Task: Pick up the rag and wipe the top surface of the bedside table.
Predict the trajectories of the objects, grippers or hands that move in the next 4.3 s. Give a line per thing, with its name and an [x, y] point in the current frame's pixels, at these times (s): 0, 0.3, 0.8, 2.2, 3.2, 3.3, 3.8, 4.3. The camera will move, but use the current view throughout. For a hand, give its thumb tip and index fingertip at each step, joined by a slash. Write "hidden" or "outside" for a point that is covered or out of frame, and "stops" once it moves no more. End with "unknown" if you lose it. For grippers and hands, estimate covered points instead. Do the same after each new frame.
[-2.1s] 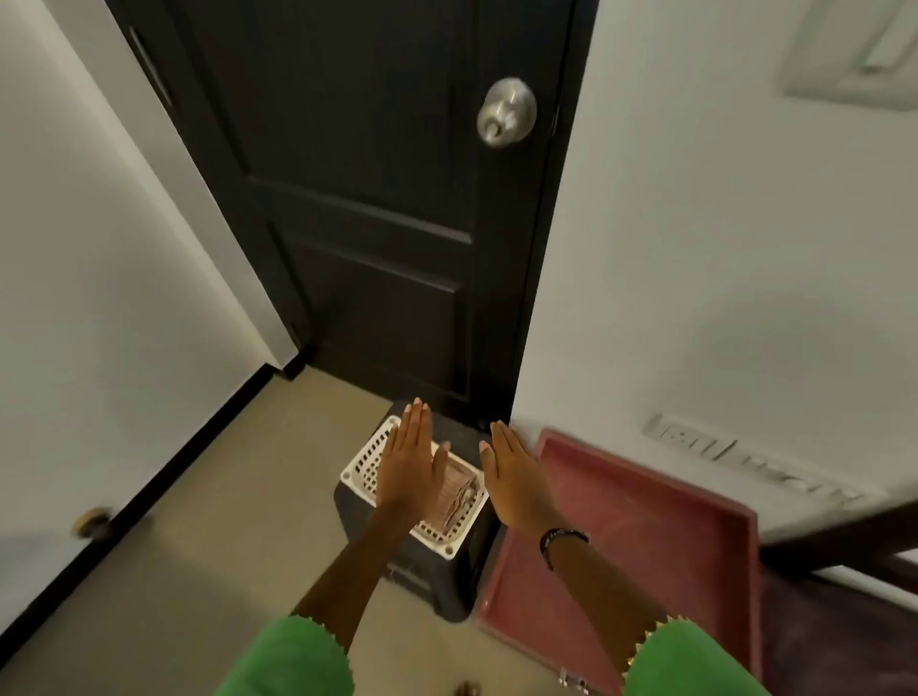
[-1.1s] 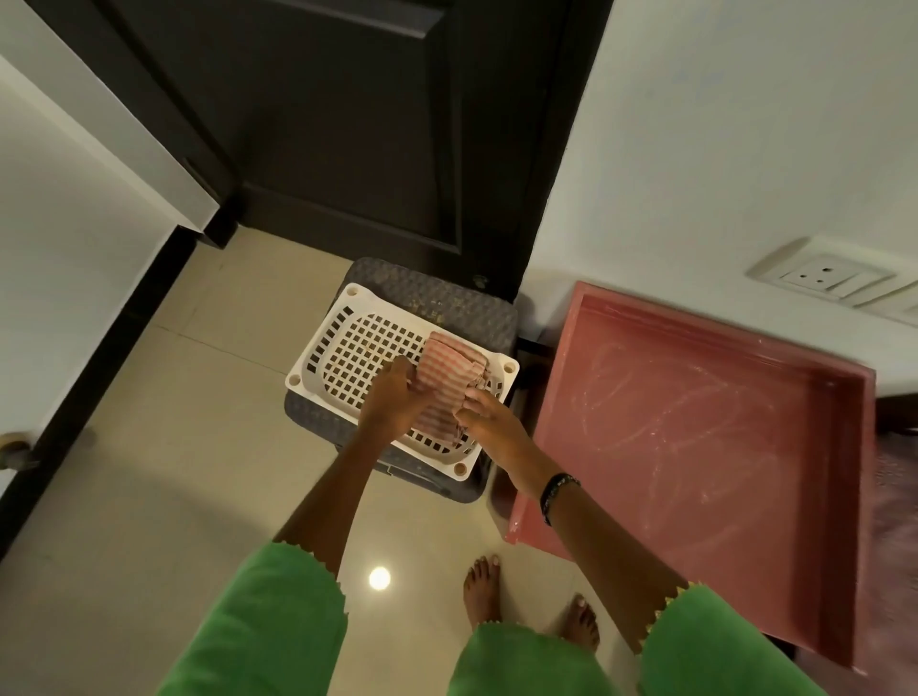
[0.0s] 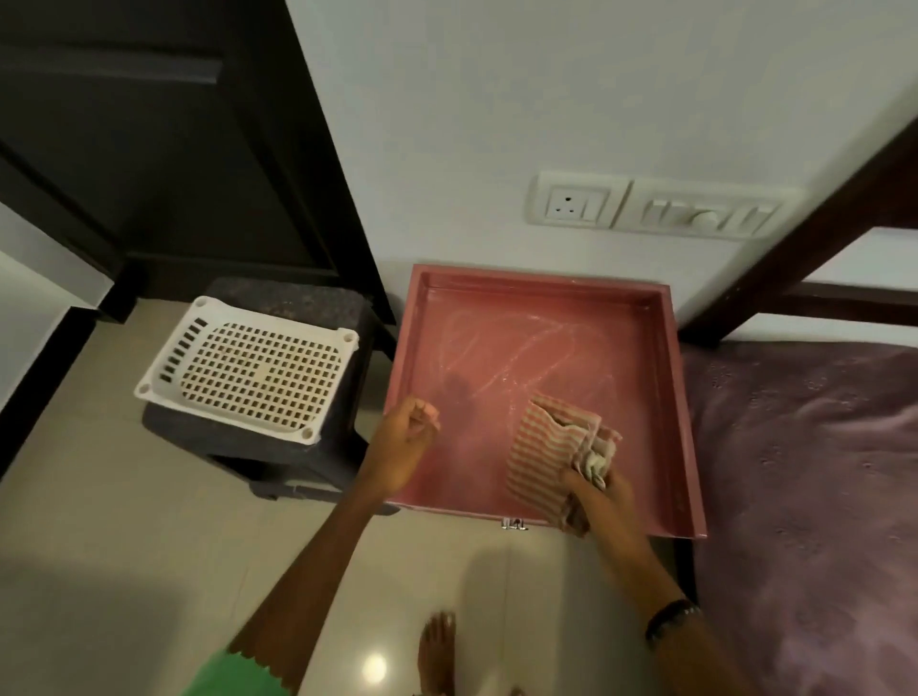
red and white checked rag: [558, 459] [622, 468] [606, 459] [600, 328] [590, 325] [549, 325] [454, 332] [522, 331]
left hand: [437, 423]/[437, 419] [420, 396]/[427, 402] [410, 390]/[424, 400] [418, 398]/[423, 404] [322, 440]/[375, 419] [323, 437]/[374, 418] [323, 442]/[362, 434] [327, 440]/[366, 430]
right hand: [562, 478]/[562, 469] [632, 503]/[630, 464] [610, 477]/[615, 452] [605, 338]/[614, 326] [587, 321]/[602, 314] [555, 320]/[568, 311] [476, 325]/[477, 306] [528, 321]/[541, 299]

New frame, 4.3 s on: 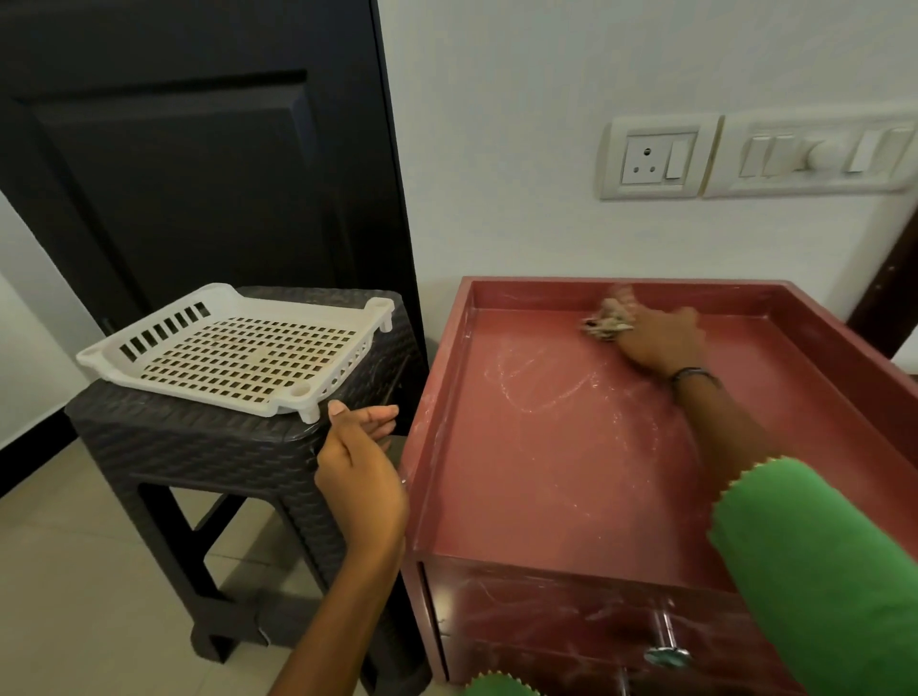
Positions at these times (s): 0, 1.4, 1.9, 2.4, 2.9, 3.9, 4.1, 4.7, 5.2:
red and white checked rag: [612, 317] [469, 464] [474, 438] [497, 477] [482, 352] [487, 341] [489, 318] [705, 326] [809, 402]
left hand: [334, 405]/[396, 410] [351, 401]/[395, 413] [357, 400]/[397, 412] stops
right hand: [616, 314]/[627, 297] [507, 460]/[458, 422] [495, 448]/[484, 397] [514, 532]/[491, 448] [479, 362]/[475, 328] [477, 350]/[469, 324] [476, 326]/[481, 313] [700, 339]/[701, 305] [745, 397]/[767, 388]

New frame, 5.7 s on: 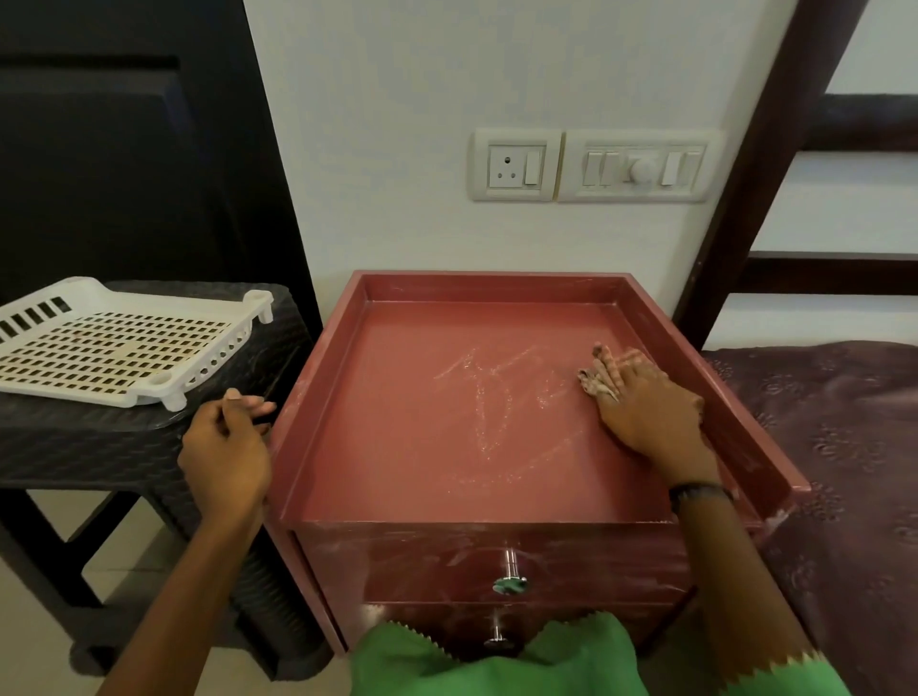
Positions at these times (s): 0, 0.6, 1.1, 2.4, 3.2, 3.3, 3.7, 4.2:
red and white checked rag: [614, 376] [621, 375] [465, 331] [602, 375] [420, 435] [499, 403] [619, 429] [346, 463]
right hand: [600, 387]/[624, 373] [587, 373]/[613, 345] [424, 344]/[451, 319] [547, 376]/[578, 352] [403, 462]/[412, 409] [467, 427]/[482, 382] [577, 440]/[597, 400] [295, 506]/[315, 457]

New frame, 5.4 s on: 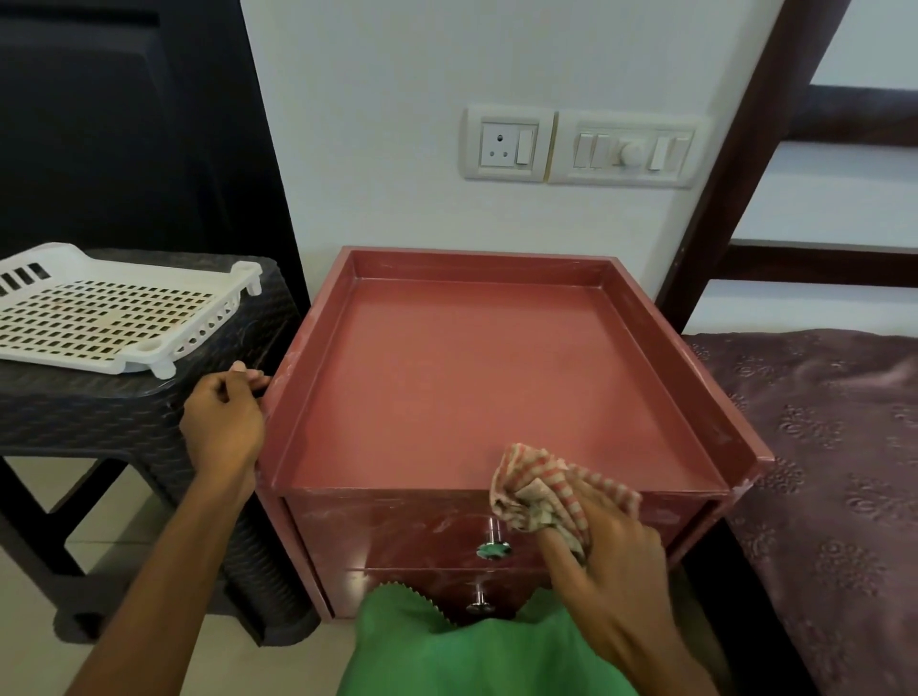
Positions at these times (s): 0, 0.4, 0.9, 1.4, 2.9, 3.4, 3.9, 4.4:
red and white checked rag: [549, 494] [519, 339] [316, 434] [351, 294] [610, 412] [416, 329] [574, 374] [352, 453]
right hand: [537, 519]/[522, 512] [508, 364]/[513, 396] [306, 449]/[318, 409] [346, 307]/[366, 316] [590, 431]/[619, 413] [396, 348]/[410, 339] [559, 386]/[583, 361] [330, 508]/[339, 484]

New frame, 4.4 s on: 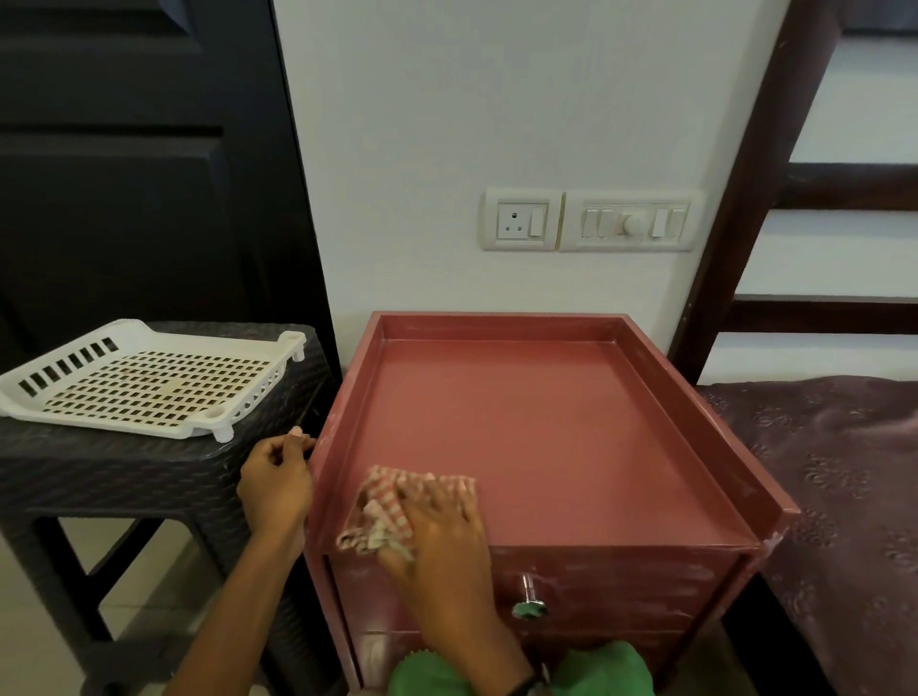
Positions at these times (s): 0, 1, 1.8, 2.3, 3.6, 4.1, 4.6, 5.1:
red and white checked rag: [393, 511] [308, 452] [335, 366] [345, 360] [408, 319] [387, 320] [567, 323] [526, 323]
left hand: [291, 425]/[307, 436] [218, 463]/[302, 445] [326, 419]/[331, 418] [346, 398]/[328, 422] [348, 388]/[333, 422] stops
right hand: [377, 565]/[380, 542] [297, 485]/[303, 424] [343, 384]/[348, 363] [355, 376]/[352, 344] [432, 320]/[428, 312] [401, 328]/[385, 310] [574, 325]/[566, 311] [529, 317]/[520, 308]

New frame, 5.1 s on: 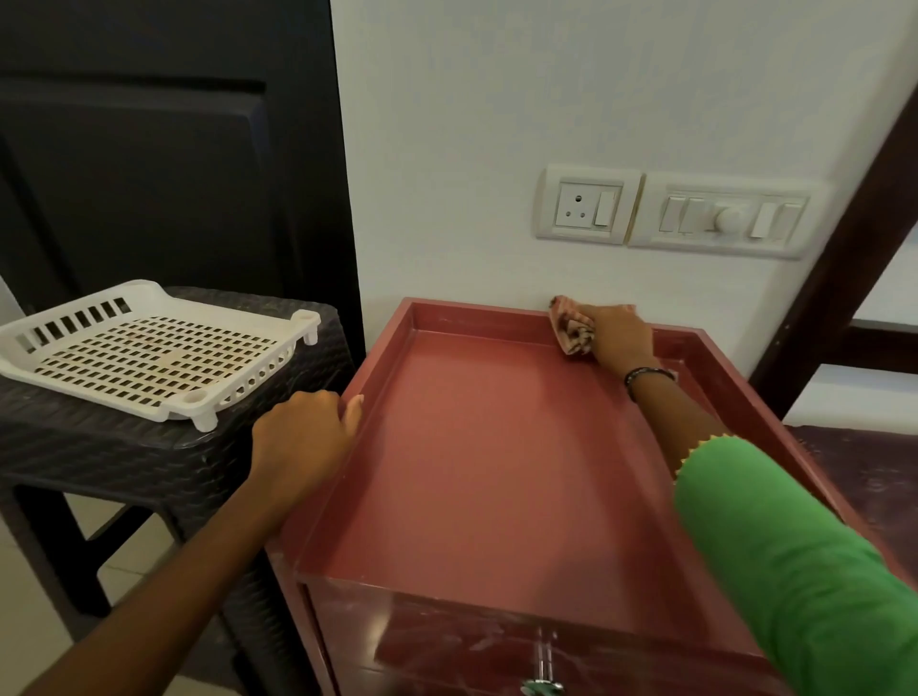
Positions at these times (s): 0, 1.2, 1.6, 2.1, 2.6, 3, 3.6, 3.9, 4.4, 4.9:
red and white checked rag: [577, 327] [750, 435] [705, 358] [877, 584] [855, 520] [865, 549] [699, 388] [795, 505] [839, 522] [700, 353]
right hand: [581, 322]/[572, 309] [792, 447]/[736, 402] [723, 367]/[728, 369] outside/[889, 608] [909, 559]/outside outside [698, 380]/[709, 376] [764, 525]/[791, 509] [782, 537]/[759, 484] [675, 365]/[679, 367]

